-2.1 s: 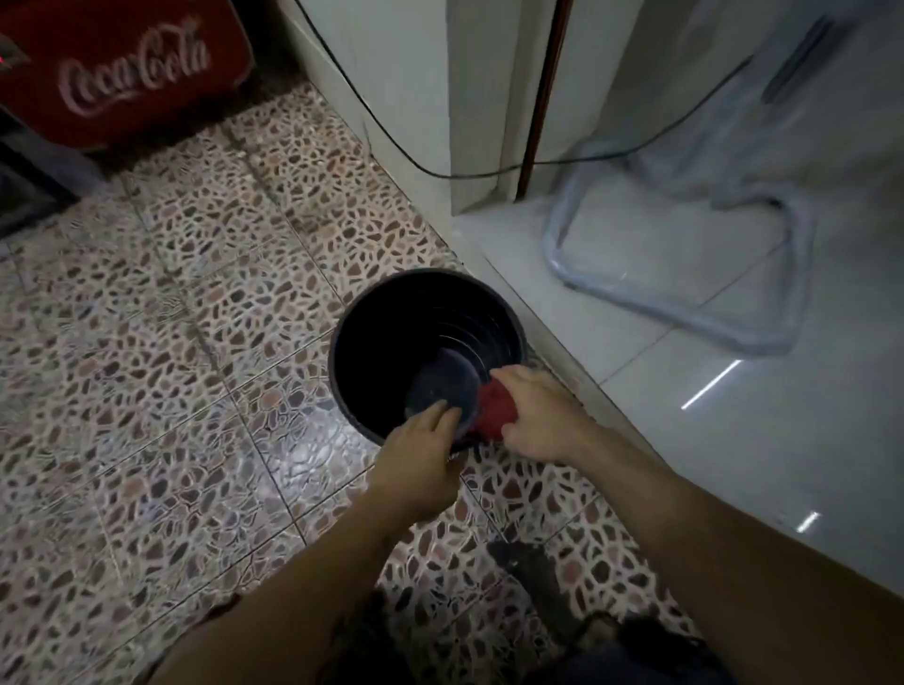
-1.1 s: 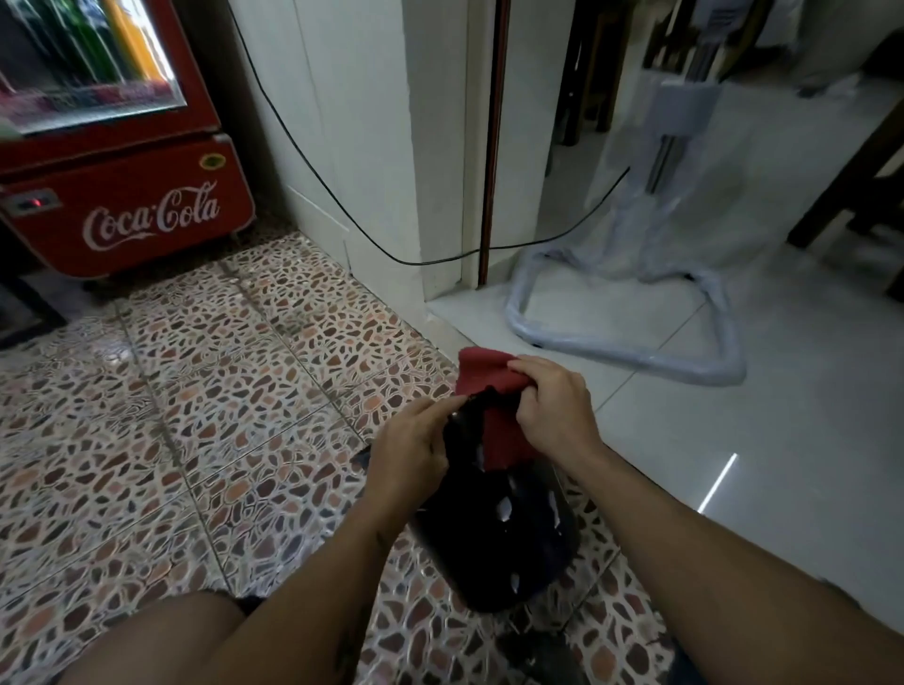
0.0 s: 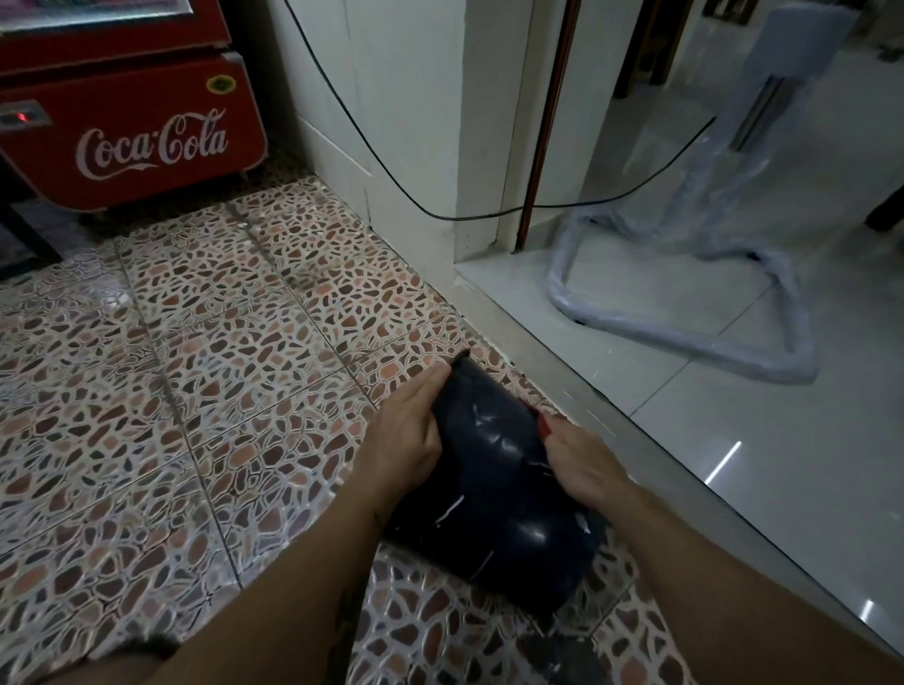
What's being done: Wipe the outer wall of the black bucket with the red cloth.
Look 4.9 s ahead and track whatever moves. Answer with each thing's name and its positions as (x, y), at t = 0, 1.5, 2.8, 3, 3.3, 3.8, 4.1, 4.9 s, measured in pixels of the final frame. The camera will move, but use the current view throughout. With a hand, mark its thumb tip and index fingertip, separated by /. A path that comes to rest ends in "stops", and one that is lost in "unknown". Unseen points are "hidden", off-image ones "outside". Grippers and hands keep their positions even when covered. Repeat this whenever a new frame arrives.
black plastic bucket: (494, 487) (499, 493) (496, 514) (496, 502) (495, 494) (491, 491) (492, 496) (499, 514)
red cloth: (544, 425) (505, 420) (557, 450) (491, 439) (546, 453) (525, 451) (555, 441) (513, 445)
left hand: (427, 407)/(443, 362) (430, 401)/(442, 366) (421, 456)/(425, 400) (415, 447)/(425, 389) (422, 420)/(435, 373) (423, 410)/(436, 370) (424, 416)/(436, 374) (419, 428)/(432, 403)
right hand: (544, 427)/(536, 426) (481, 450)/(481, 401) (560, 461)/(559, 430) (473, 471)/(466, 420) (540, 480)/(529, 437) (531, 503)/(515, 446) (531, 450)/(527, 406) (496, 466)/(485, 420)

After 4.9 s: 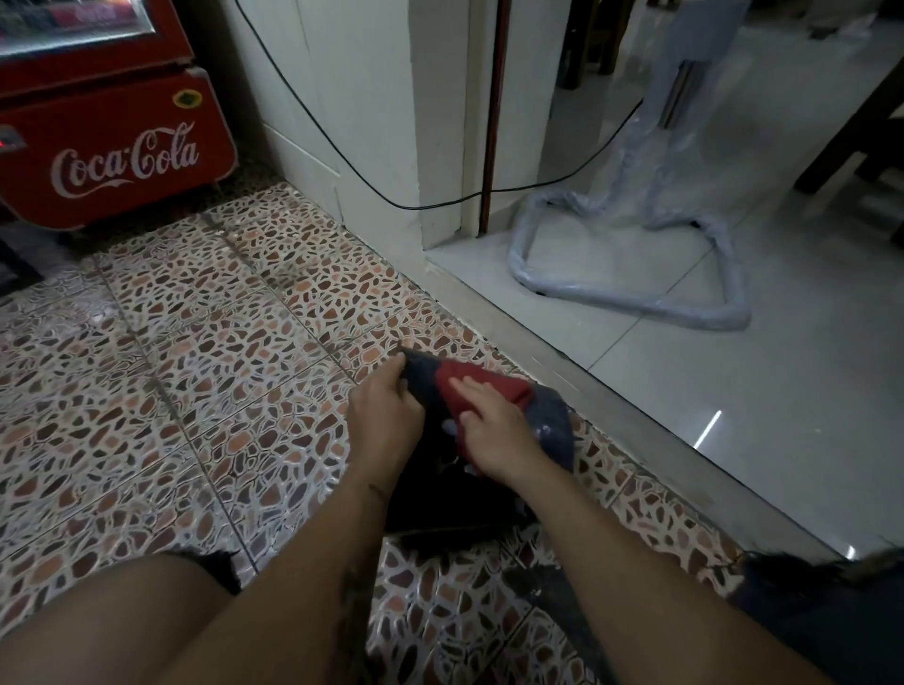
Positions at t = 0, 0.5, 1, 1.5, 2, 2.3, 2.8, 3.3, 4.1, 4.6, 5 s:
black plastic bucket: (469, 449) (461, 436) (459, 433) (450, 421) (457, 418) (458, 418) (461, 427) (466, 425) (459, 421) (466, 426) (468, 429)
red cloth: (477, 391) (535, 410) (530, 411) (447, 369) (455, 365) (463, 402) (450, 389) (514, 414) (523, 413) (466, 398) (474, 404)
left hand: (394, 382)/(404, 362) (400, 405)/(392, 358) (391, 387)/(390, 347) (386, 371)/(388, 332) (390, 367)/(391, 331) (393, 372)/(397, 331) (399, 380)/(398, 340) (406, 374)/(406, 339) (403, 369)/(406, 333) (400, 364)/(409, 336) (407, 366)/(416, 339)
right hand: (463, 409)/(452, 373) (516, 423)/(530, 383) (498, 437)/(516, 391) (428, 398)/(427, 353) (436, 402)/(432, 357) (451, 458)/(437, 405) (432, 348)/(417, 336) (508, 435)/(502, 390) (520, 391)/(519, 371) (447, 379)/(423, 348) (450, 383)/(433, 347)

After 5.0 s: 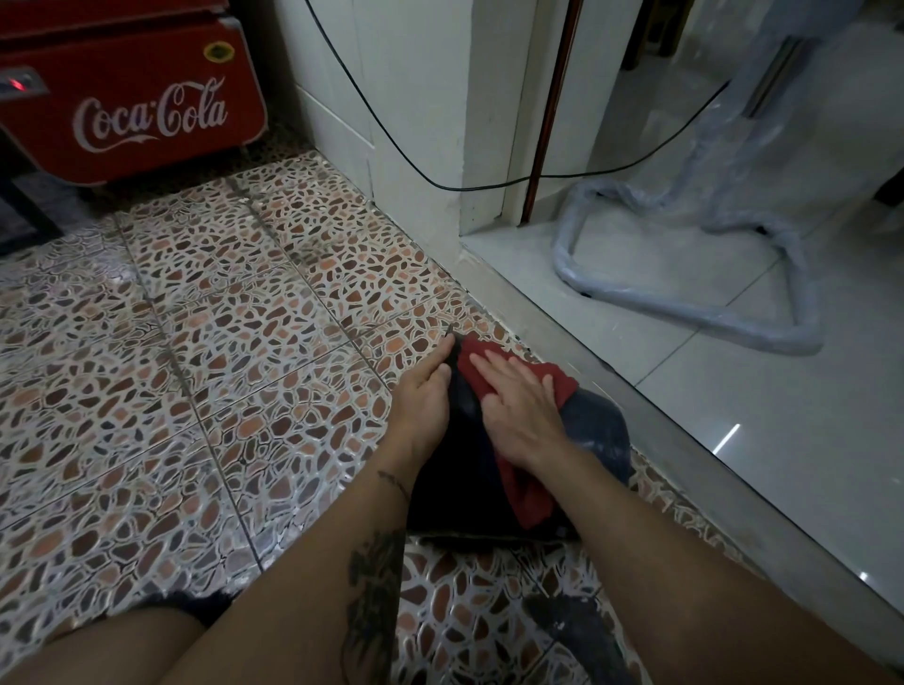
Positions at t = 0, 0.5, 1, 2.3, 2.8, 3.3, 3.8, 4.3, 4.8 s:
black plastic bucket: (506, 449) (515, 447) (527, 450) (514, 454) (507, 448) (508, 447) (495, 443) (491, 444) (494, 462)
red cloth: (516, 421) (510, 423) (526, 417) (595, 387) (535, 409) (523, 400) (543, 403) (563, 399) (581, 422)
left hand: (444, 372)/(454, 341) (446, 363)/(454, 335) (453, 353)/(459, 330) (451, 393)/(440, 349) (440, 381)/(434, 341) (439, 381)/(437, 340) (432, 372)/(419, 332) (429, 413)/(422, 363) (427, 393)/(428, 352)
right hand: (492, 397)/(472, 351) (487, 449)/(476, 383) (483, 450)/(493, 387) (581, 405)/(591, 375) (514, 456)/(517, 394) (500, 424)/(498, 371) (520, 433)/(527, 380) (534, 431)/(534, 370) (556, 456)/(558, 398)

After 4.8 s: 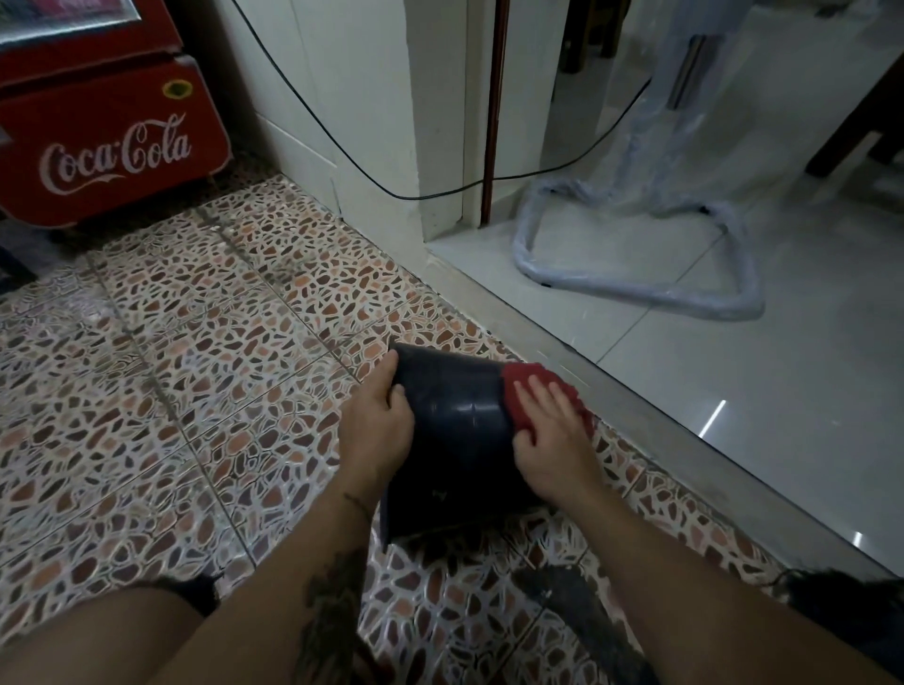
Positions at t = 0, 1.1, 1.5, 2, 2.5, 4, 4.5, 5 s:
black plastic bucket: (463, 441) (469, 436) (468, 429) (466, 411) (467, 432) (460, 425) (471, 416) (478, 426)
red cloth: (541, 397) (469, 390) (543, 411) (553, 405) (465, 408) (535, 421) (486, 398) (483, 383)
left hand: (395, 383)/(394, 347) (386, 366)/(380, 342) (391, 353)/(383, 332) (411, 403)/(395, 357) (388, 368)/(381, 345) (391, 358)/(388, 332) (398, 347)/(395, 322) (413, 354)/(411, 329)
right hand: (521, 430)/(520, 378) (443, 412)/(435, 367) (508, 401)/(512, 359) (530, 379)/(532, 350) (467, 450)/(452, 392) (535, 374)/(534, 355) (451, 434)/(458, 381) (465, 341)/(463, 361)

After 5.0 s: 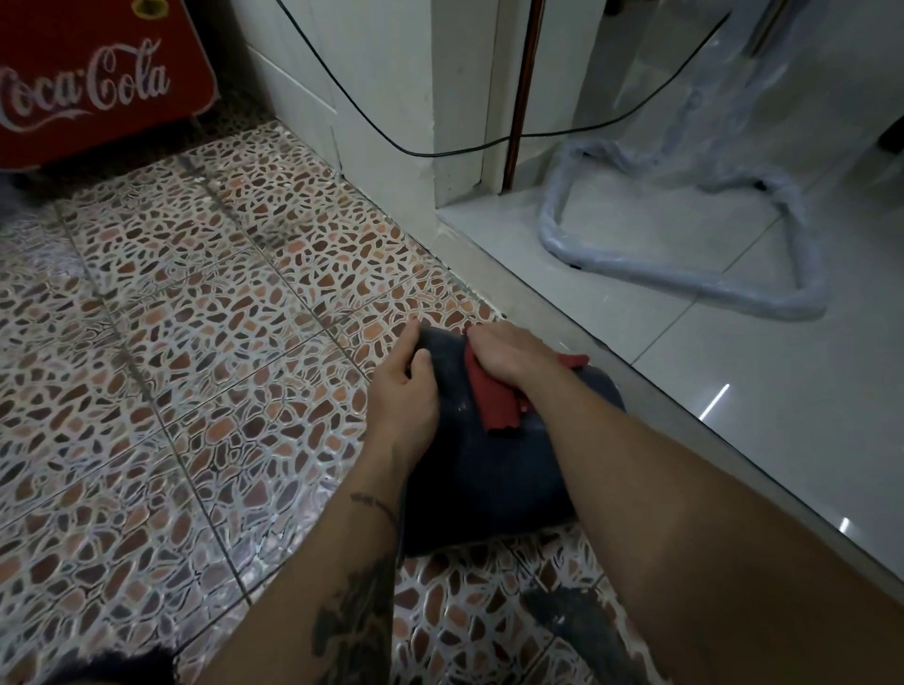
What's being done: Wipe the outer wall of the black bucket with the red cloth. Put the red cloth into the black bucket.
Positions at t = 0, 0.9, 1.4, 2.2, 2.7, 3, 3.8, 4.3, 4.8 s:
black plastic bucket: (497, 445) (515, 444) (493, 432) (440, 380) (412, 386) (419, 401) stops
red cloth: (501, 384) (578, 437) (571, 438) (593, 421) (585, 452) (564, 492) (546, 483) (531, 478) (562, 492)
left hand: (422, 352)/(420, 319) (436, 391)/(434, 349) (419, 336)/(423, 307) (463, 317)/(473, 264) (494, 458)/(511, 412) (537, 416)/(556, 419) (537, 408)/(541, 383) (480, 400)/(494, 383) (524, 446)/(532, 424)
right hand: (483, 334)/(478, 355) (574, 400)/(579, 365) (584, 414)/(587, 376) (616, 403)/(609, 370) (607, 428)/(566, 400) (584, 461)/(588, 438) (568, 480)/(574, 427) (573, 460)/(553, 421) (570, 398)/(553, 346)

